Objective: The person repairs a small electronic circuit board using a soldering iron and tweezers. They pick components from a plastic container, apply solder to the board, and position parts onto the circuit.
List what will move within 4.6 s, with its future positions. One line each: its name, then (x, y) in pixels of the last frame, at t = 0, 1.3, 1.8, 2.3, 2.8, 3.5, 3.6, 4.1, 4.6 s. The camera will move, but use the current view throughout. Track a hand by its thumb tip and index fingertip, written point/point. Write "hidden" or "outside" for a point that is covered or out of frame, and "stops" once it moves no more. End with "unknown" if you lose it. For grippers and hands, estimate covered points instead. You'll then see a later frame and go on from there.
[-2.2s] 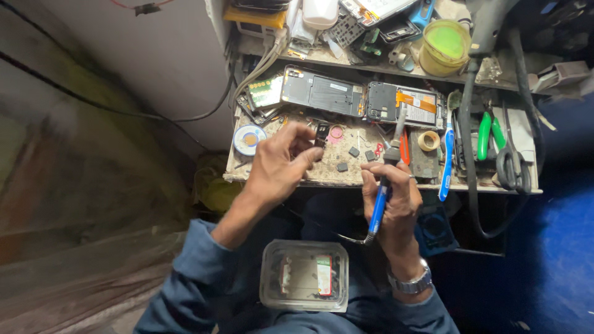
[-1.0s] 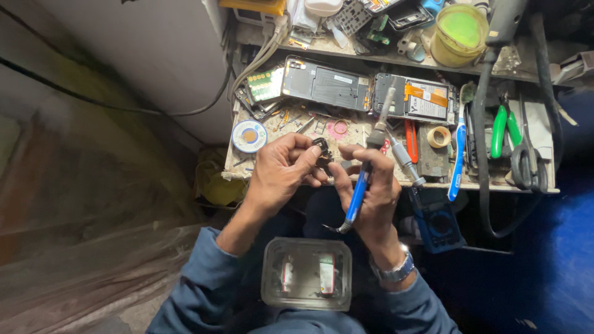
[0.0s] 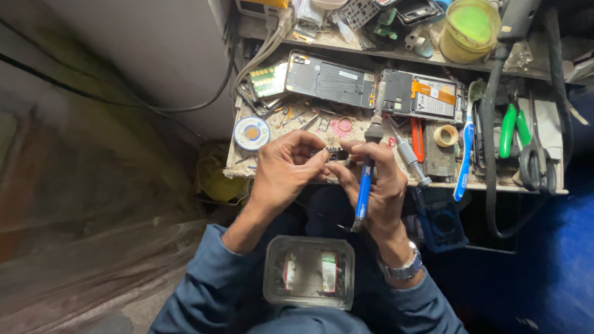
blue-handled soldering iron: (370, 154) (394, 201) (391, 199) (403, 194) (408, 187) (412, 179) (414, 177) (483, 259) (393, 296)
oblong black phone board module: (333, 154) (327, 152) (327, 153) (328, 149) (325, 153) (320, 158) stops
left hand: (326, 152)/(325, 147) (320, 151)/(298, 124) (320, 154)/(299, 124) (320, 152)/(302, 130) (328, 137)/(328, 126) (320, 201)/(318, 196) (322, 232)/(318, 226) (283, 276)/(283, 260) (279, 310)/(258, 274)
right hand: (332, 170)/(358, 151) (382, 198)/(385, 181) (378, 197)/(381, 181) (392, 190)/(394, 177) (400, 183)/(403, 165) (400, 192)/(413, 165) (401, 182)/(412, 163) (456, 263)/(468, 256) (354, 321)/(374, 298)

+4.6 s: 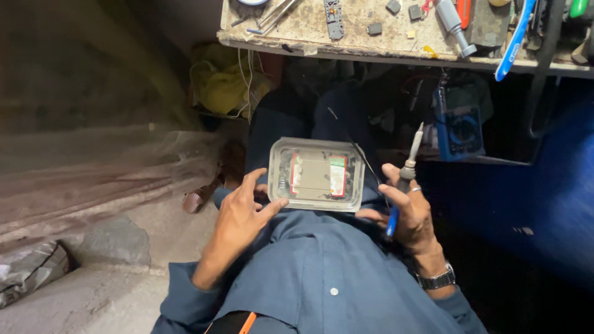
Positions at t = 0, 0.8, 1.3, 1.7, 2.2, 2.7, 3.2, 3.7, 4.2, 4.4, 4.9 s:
blue-handled soldering iron: (404, 186) (399, 166) (397, 169) (395, 169) (417, 168) (411, 169) (407, 170) (376, 166) (389, 175) (391, 177) (388, 180)
left hand: (284, 201)/(261, 168) (271, 177)/(264, 159) (279, 104)/(263, 89) (299, 152)/(303, 136) (303, 142)/(308, 124) (327, 176)/(329, 167) (325, 172)/(326, 161) (326, 174)/(332, 163) (326, 168)/(333, 148) (327, 172)/(335, 153) (332, 186)/(333, 175)
right hand: (360, 212)/(384, 185) (360, 175)/(378, 166) (349, 179)/(376, 170) (349, 179)/(375, 169) (370, 173)/(393, 167) (368, 174)/(388, 169) (363, 179)/(385, 172) (336, 178)/(353, 171) (342, 179)/(366, 180) (344, 179)/(366, 180) (341, 181)/(363, 185)

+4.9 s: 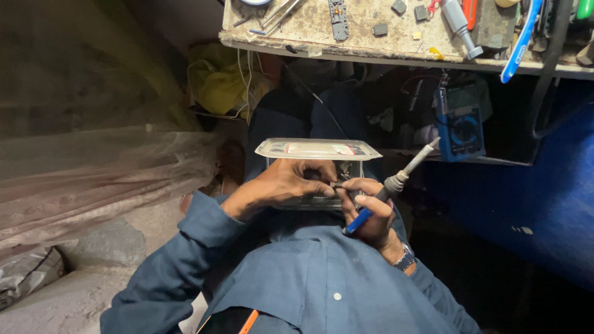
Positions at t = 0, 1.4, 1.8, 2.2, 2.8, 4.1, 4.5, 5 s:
blue-handled soldering iron: (387, 190) (416, 196) (416, 199) (415, 197) (419, 234) (430, 86) (431, 4) outside
tiny square electronic component: (336, 186) hidden hidden hidden (350, 222) (355, 105) (365, 19) (359, 14)
left hand: (330, 196)/(330, 184) (319, 186)/(321, 181) (320, 188)/(324, 179) (311, 191)/(316, 174) (327, 239)/(342, 239) (349, 125)/(334, 51) (336, 31)/outside (330, 21)/outside
right hand: (339, 190)/(361, 195) (359, 192)/(386, 199) (359, 198)/(386, 203) (359, 199)/(386, 203) (350, 236)/(387, 239) (362, 119)/(400, 102) (369, 37)/(397, 14) (363, 27)/(395, 7)

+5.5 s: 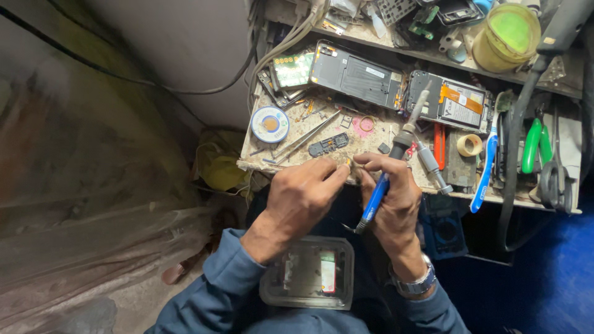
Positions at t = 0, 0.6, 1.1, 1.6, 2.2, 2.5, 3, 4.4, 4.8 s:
blue-handled soldering iron: (394, 160) (407, 201) (400, 229) (402, 231) (398, 229) (398, 229) (399, 229) (399, 229) (405, 229)
left hand: (338, 180)/(343, 171) (346, 179)/(336, 181) (349, 180)/(341, 180) (344, 175)/(343, 166) (346, 175)/(342, 168) stops
right hand: (360, 172)/(374, 165) (393, 223)/(413, 189) (394, 222)/(400, 208) (392, 220)/(394, 208) (387, 218)/(389, 207) (386, 218)/(389, 207) (388, 217)/(389, 208) (389, 217)/(391, 208) (396, 218)/(397, 208)

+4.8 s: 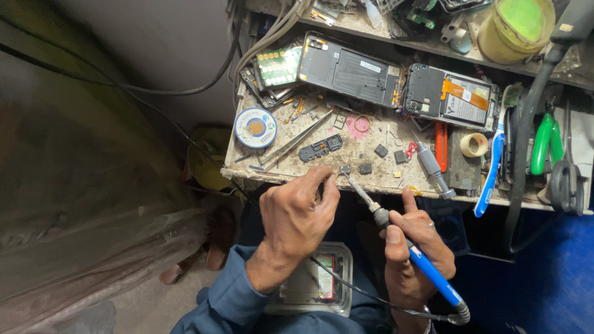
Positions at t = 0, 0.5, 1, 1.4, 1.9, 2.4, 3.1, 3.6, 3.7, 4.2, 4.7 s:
blue-handled soldering iron: (401, 238) (405, 234) (415, 214) (410, 211) (408, 212) (403, 216) (417, 219) (404, 215) (403, 215) (402, 215) (429, 228)
left hand: (331, 178)/(329, 174) (331, 178)/(329, 175) (330, 178)/(328, 175) (331, 178)/(327, 174) (330, 178)/(327, 174) (330, 178)/(327, 174) (329, 178)/(326, 175) (329, 179)/(327, 174) (328, 179)/(326, 174) (327, 178)/(325, 174) (317, 178)/(314, 176)
right hand: (392, 226)/(392, 215) (397, 215)/(393, 205) (407, 190)/(403, 202) (401, 189)/(397, 196) (399, 189)/(398, 195) (392, 192)/(393, 196) (408, 195)/(408, 197) (394, 194)/(394, 194) (393, 194)/(395, 195) (392, 194)/(392, 195) (424, 202)/(417, 203)

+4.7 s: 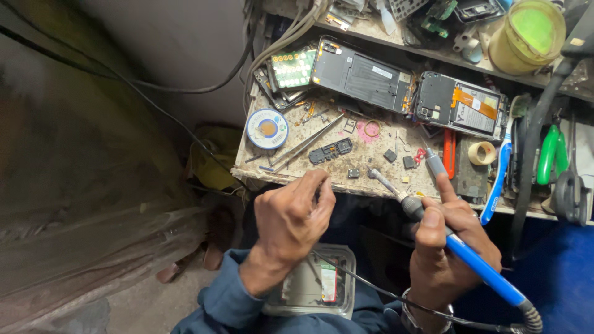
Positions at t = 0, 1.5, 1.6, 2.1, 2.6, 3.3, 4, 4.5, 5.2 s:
blue-handled soldering iron: (440, 233) (379, 145) (371, 141) (364, 141) (369, 150) (365, 154) (366, 159) (374, 165) (388, 178)
tiny square electronic component: (353, 173) hidden hidden (341, 150) stops
left hand: (327, 180)/(325, 178) (314, 169)/(328, 149) (315, 168)/(326, 149) (306, 167)/(323, 150) (306, 167)/(325, 151) (306, 167)/(325, 150) (308, 168)/(326, 153) (305, 169)/(328, 150) (309, 172)/(331, 148)
right hand: (436, 207)/(428, 208) (353, 158)/(369, 146) (349, 154)/(360, 142) (343, 157)/(352, 140) (347, 163)/(358, 152) (355, 165)/(356, 153) (347, 166)/(356, 158) (356, 171)/(361, 164) (360, 180)/(375, 179)

